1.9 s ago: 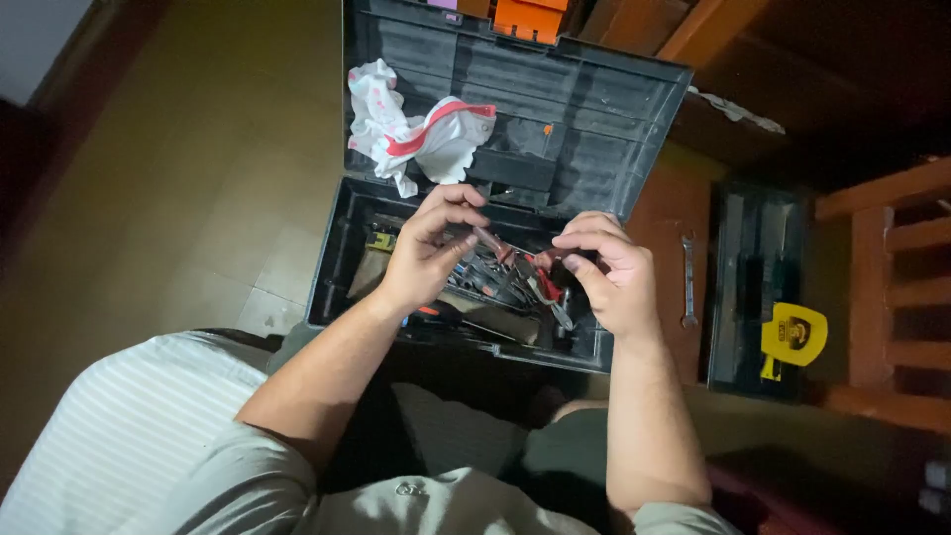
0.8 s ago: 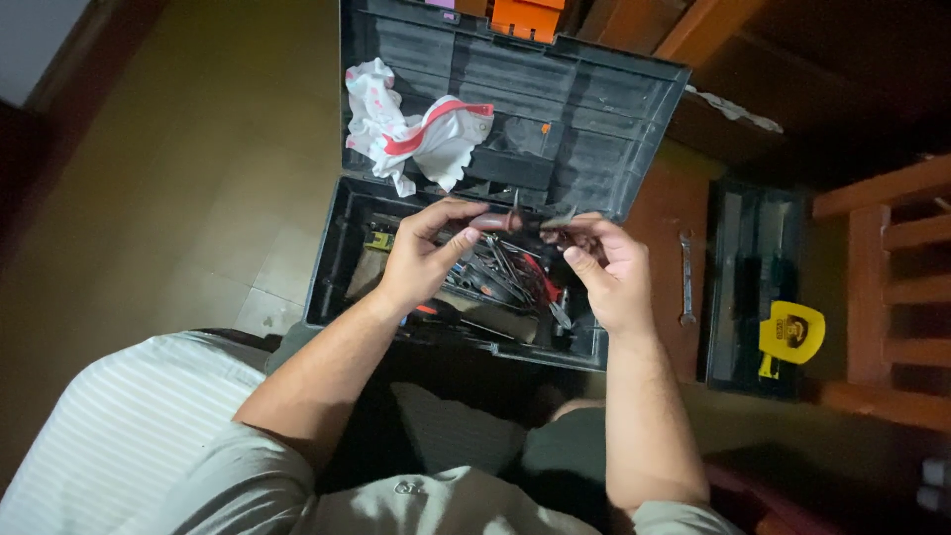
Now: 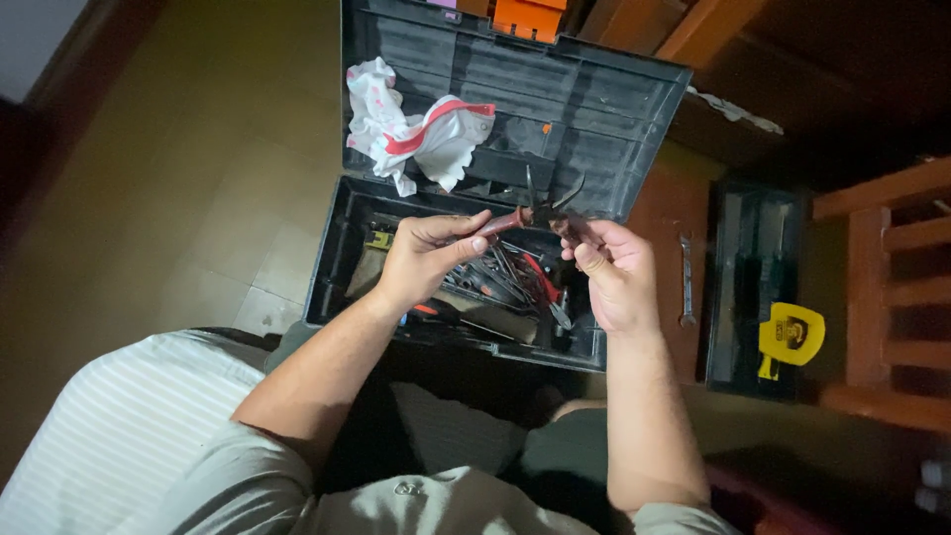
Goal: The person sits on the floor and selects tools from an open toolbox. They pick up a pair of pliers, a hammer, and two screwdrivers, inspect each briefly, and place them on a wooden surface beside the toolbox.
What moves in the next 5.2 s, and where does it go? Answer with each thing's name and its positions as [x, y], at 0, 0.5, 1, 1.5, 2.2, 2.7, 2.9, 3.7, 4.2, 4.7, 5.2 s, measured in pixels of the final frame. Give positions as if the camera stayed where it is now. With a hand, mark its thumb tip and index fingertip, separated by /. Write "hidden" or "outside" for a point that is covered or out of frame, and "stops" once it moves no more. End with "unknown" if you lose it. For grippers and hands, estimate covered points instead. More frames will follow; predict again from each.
left hand: [487, 245]/[486, 215] [486, 243]/[483, 214] [495, 249]/[491, 217] [496, 251]/[490, 218] [505, 259]/[496, 226] [505, 267]/[497, 233] [505, 269]/[497, 233] [512, 282]/[505, 250] [509, 271]/[502, 251] [505, 265]/[501, 249] [498, 253]/[493, 245]
right hand: [576, 241]/[570, 223] [569, 239]/[563, 217] [559, 241]/[555, 219] [548, 244]/[549, 227] [539, 251]/[542, 239] [531, 254]/[539, 234] [526, 255]/[538, 236] [525, 250]/[534, 230] [504, 279]/[526, 213] [537, 244]/[543, 217] [586, 236]/[584, 223]

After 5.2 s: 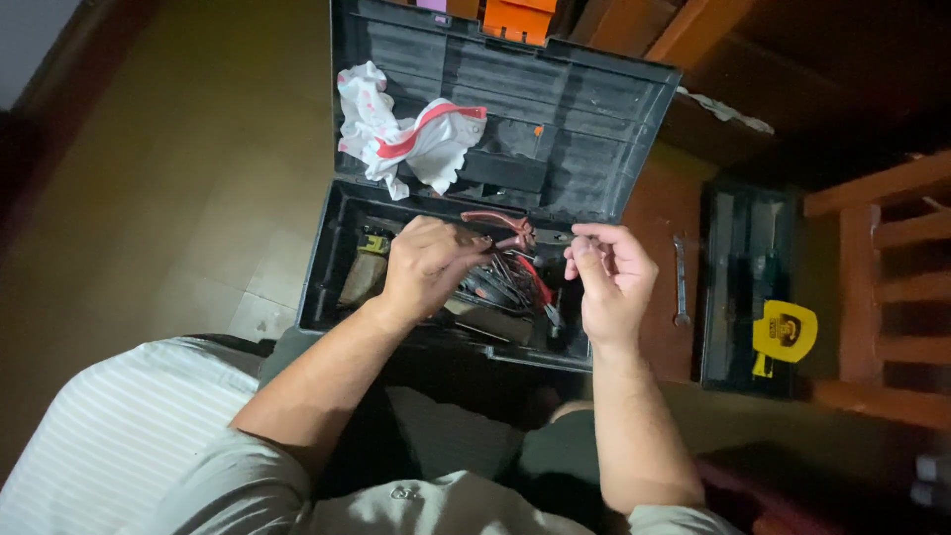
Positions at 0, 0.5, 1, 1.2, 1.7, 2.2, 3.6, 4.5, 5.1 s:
bent-nose pliers with reddish-brown handles: [526, 233] [535, 234] [587, 207] [609, 205] [696, 203] [723, 236] [734, 280] [739, 283] [743, 280]
left hand: [490, 256]/[485, 248] [496, 259]/[484, 224] [503, 256]/[483, 245] [513, 257]/[503, 248] [513, 259]/[515, 252] [512, 257]/[509, 254] [507, 259]/[503, 258] [504, 255]/[501, 257] [497, 253]/[492, 251]
right hand: [578, 237]/[575, 225] [589, 241]/[586, 235] [637, 238]/[636, 235] [657, 239]/[657, 237] [739, 252]/[735, 247] [763, 285]/[760, 282] [727, 320]/[726, 324] [725, 318]/[726, 322] [727, 312]/[732, 314]

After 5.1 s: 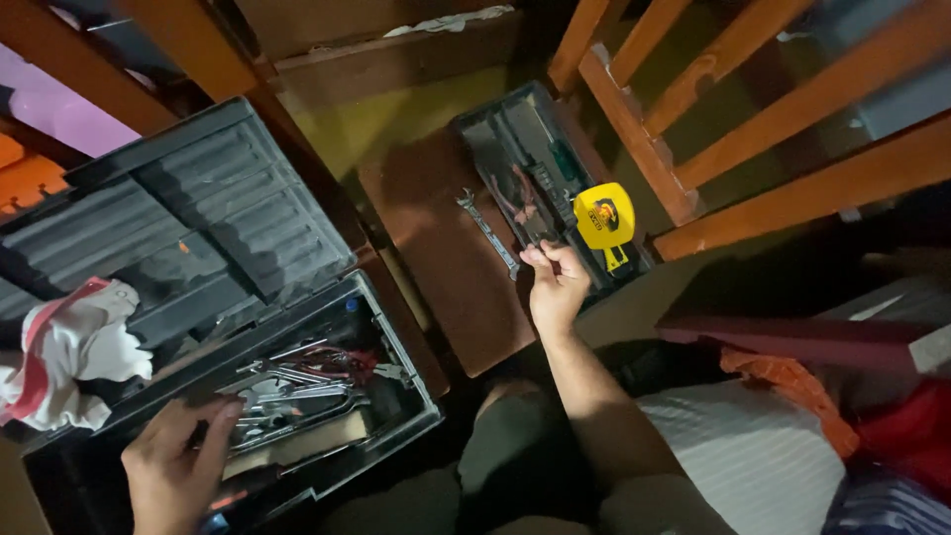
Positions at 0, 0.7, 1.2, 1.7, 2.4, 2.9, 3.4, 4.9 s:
left hand: [232, 410]/[228, 410] [236, 406]/[232, 408] [237, 409]/[234, 410] [235, 408]/[233, 413] [236, 413]/[237, 412] [234, 418]/[236, 415] [253, 420]/[248, 416] [273, 450]/[265, 438]
right hand: [533, 253]/[536, 252] [538, 241]/[538, 245] [540, 241]/[543, 232] [545, 237]/[551, 227] [517, 242]/[521, 223] [463, 263]/[468, 240] [418, 294]/[418, 261] [196, 457]/[188, 444]

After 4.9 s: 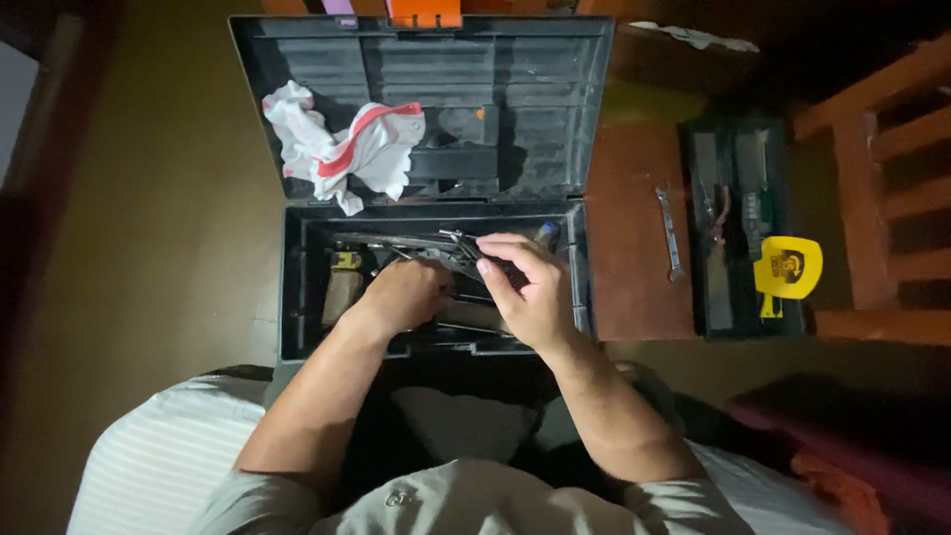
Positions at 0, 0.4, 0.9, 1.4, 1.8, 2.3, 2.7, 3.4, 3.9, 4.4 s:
hammer with wooden handle: [443, 312] [444, 313] [439, 313] [442, 311] [437, 311] [432, 310] [418, 308] [403, 301] [399, 294] [395, 297]
left hand: [448, 301]/[445, 289] [454, 309]/[449, 303] [457, 313]/[451, 302] [453, 314]/[452, 301] [456, 314]/[454, 301] [457, 304]/[455, 297] [408, 289]/[404, 256] [371, 291]/[338, 228] [365, 278]/[340, 229] [360, 273]/[339, 230]
right hand: [478, 260]/[477, 248] [454, 254]/[452, 246] [461, 293]/[457, 290] [481, 323]/[475, 304] [490, 321]/[489, 306] [475, 327]/[487, 309] [473, 327]/[489, 318] [453, 319]/[457, 296] [444, 308]/[440, 289] [441, 309]/[440, 287]

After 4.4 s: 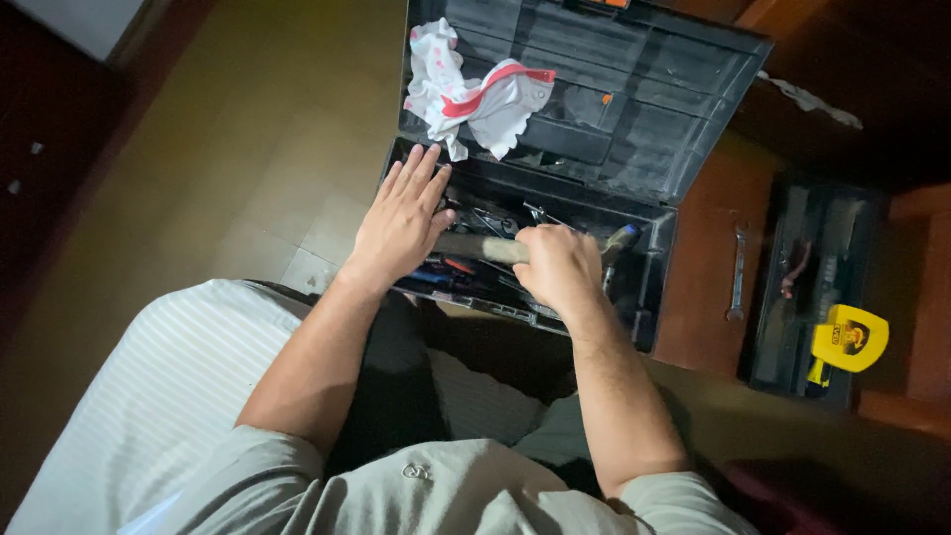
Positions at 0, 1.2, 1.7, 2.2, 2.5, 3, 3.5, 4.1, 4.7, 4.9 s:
hammer with wooden handle: [477, 247] [530, 215] [533, 195] [529, 196] [524, 203] [529, 217] [533, 222] [530, 219] [536, 212] [539, 209]
left hand: [458, 213]/[449, 167] [443, 197]/[449, 161] [449, 188]/[449, 141] [471, 192]/[454, 140] [475, 203]/[460, 143] [483, 224]/[474, 157] [482, 230]/[480, 163] [479, 219]/[472, 156] stops
right hand: [519, 270]/[522, 251] [596, 250]/[595, 219] [582, 244]/[595, 210] [575, 251]/[589, 220] [560, 265]/[565, 237] [538, 257]/[537, 234] [519, 252]/[520, 226] [521, 245]/[538, 206] [531, 227]/[554, 197] [526, 227]/[548, 197]

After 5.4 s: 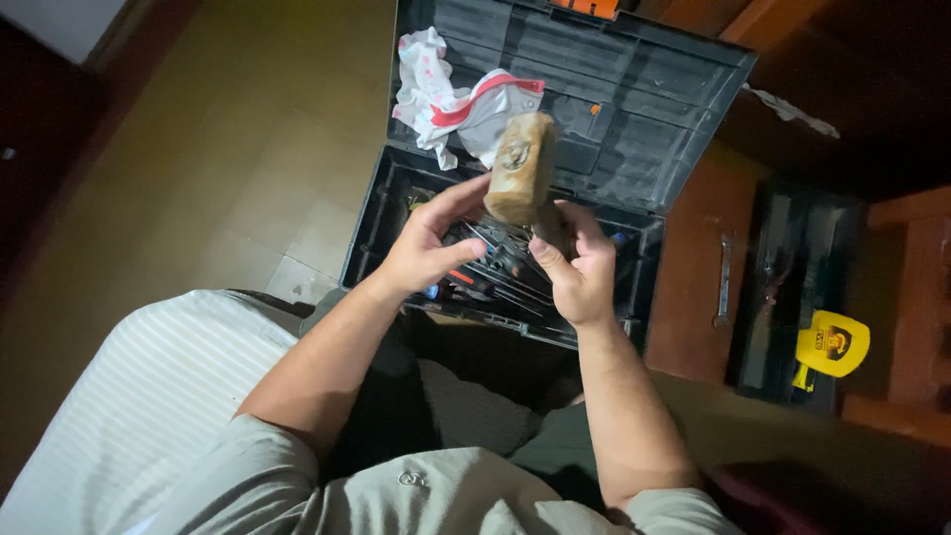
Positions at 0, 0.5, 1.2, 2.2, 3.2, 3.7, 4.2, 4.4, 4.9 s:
hammer with wooden handle: [547, 220] [582, 189] [621, 182] [595, 206] [614, 213] [616, 220] [619, 208] stops
left hand: [493, 252]/[492, 172] [520, 282]/[528, 218] [521, 270]/[531, 234] [497, 242]/[497, 206] [508, 247]/[500, 207] [509, 276]/[513, 282] [507, 267]/[519, 262] [510, 265]/[516, 267] [514, 272]/[522, 270]
right hand: [537, 234]/[549, 209] [574, 217]/[562, 185] [603, 214]/[581, 170] [634, 202]/[586, 154] [614, 210]/[612, 188] [604, 222]/[603, 200] [602, 210]/[611, 179] [582, 210]/[599, 184] [588, 214]/[606, 189]

